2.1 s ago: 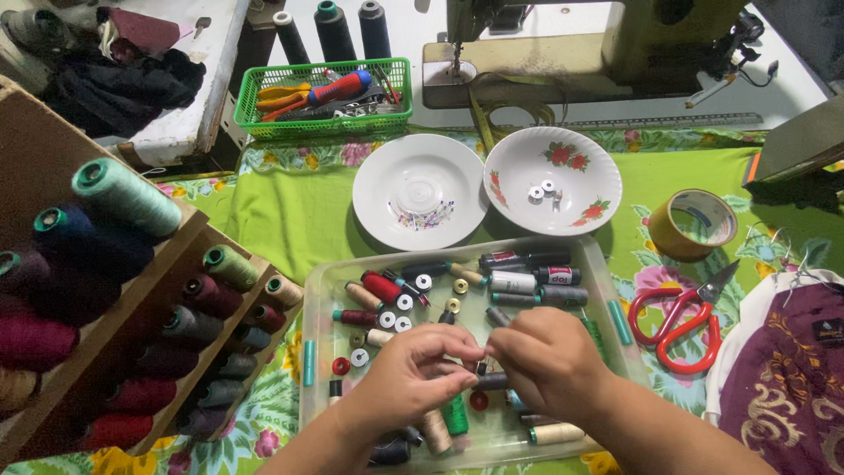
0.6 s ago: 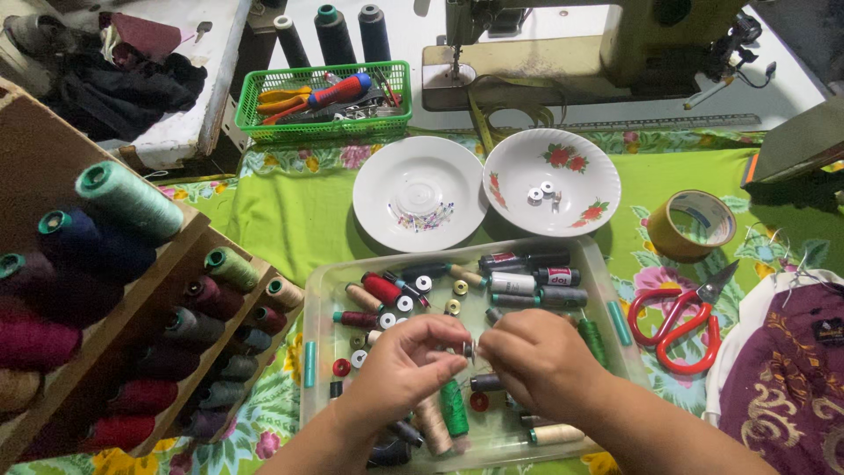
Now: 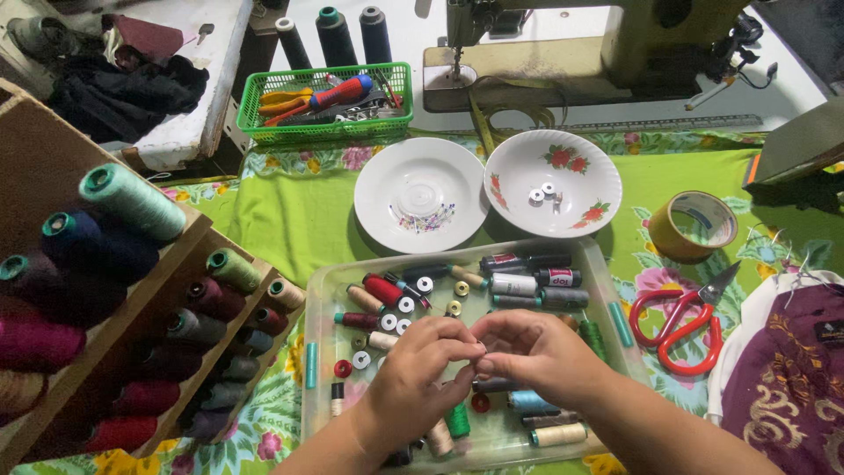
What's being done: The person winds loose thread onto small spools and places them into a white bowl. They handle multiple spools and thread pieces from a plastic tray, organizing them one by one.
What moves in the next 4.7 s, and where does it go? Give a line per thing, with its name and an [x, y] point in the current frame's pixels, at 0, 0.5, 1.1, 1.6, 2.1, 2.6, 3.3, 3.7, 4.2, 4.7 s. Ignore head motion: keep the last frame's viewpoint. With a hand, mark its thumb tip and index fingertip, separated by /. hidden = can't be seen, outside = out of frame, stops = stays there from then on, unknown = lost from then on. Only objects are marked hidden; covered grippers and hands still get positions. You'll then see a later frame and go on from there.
silver metal bobbin: [472, 345] [477, 347] [475, 337] [520, 315] [571, 250] [572, 219] [534, 182] stops
left hand: [474, 373]/[476, 350] [466, 365]/[469, 346] [472, 356]/[464, 335] [527, 327]/[528, 313] [585, 255]/[592, 241] [581, 222]/[583, 208] [582, 245]/[586, 232] [542, 258]/[544, 249] [451, 332]/[452, 315] [457, 346]/[455, 316]
right hand: [484, 363]/[469, 342] [489, 358]/[478, 348] [496, 343]/[483, 344] [551, 316]/[537, 309] [615, 252]/[590, 239] [606, 218]/[586, 204] [606, 238]/[588, 225] [571, 262]/[558, 255] [471, 306]/[460, 296] [471, 333]/[464, 313]

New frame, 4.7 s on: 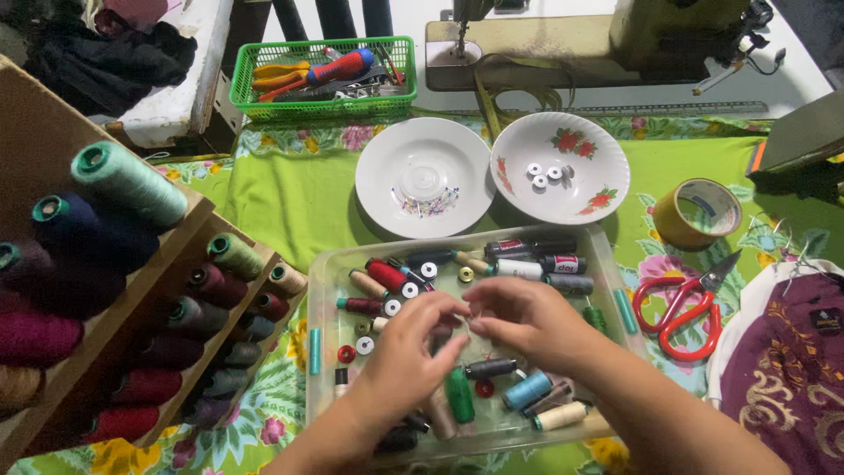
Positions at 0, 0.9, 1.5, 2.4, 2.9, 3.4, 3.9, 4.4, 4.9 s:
gold metal bobbin: [464, 306] [474, 333] [482, 342] [474, 340] [474, 358] hidden hidden hidden hidden
left hand: [464, 341]/[462, 311] [474, 351]/[467, 311] [481, 360]/[477, 326] [472, 352]/[467, 323] [483, 378]/[480, 347] [462, 345]/[460, 332] [458, 333]/[455, 320] [453, 327]/[451, 314] [461, 340]/[457, 329]
right hand: [476, 327]/[469, 306] [489, 356]/[475, 318] [498, 346]/[490, 334] [496, 356]/[496, 347] [499, 351]/[497, 340] [529, 330]/[526, 329] [493, 348]/[496, 324] [638, 303]/[611, 306] [488, 358]/[484, 349]

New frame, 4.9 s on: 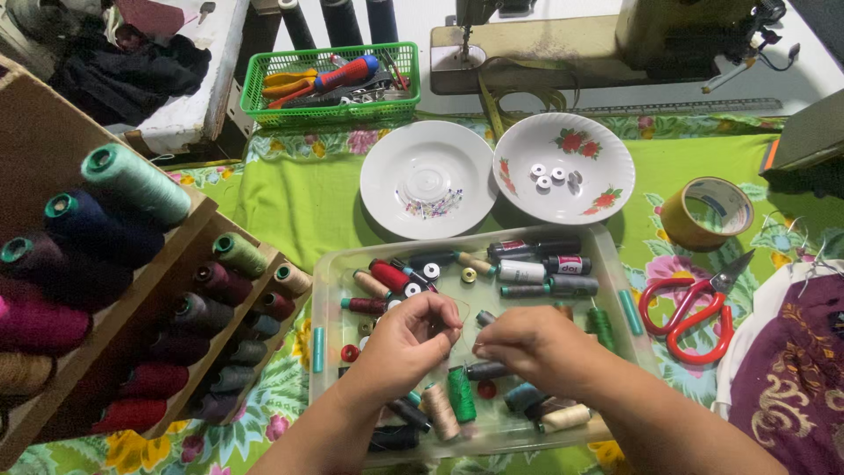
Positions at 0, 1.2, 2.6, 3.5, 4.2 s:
right hand: [484, 353]/[480, 344] [490, 346]/[482, 301] [586, 310]/[562, 305] [502, 323]/[505, 314] [605, 308]/[582, 306]

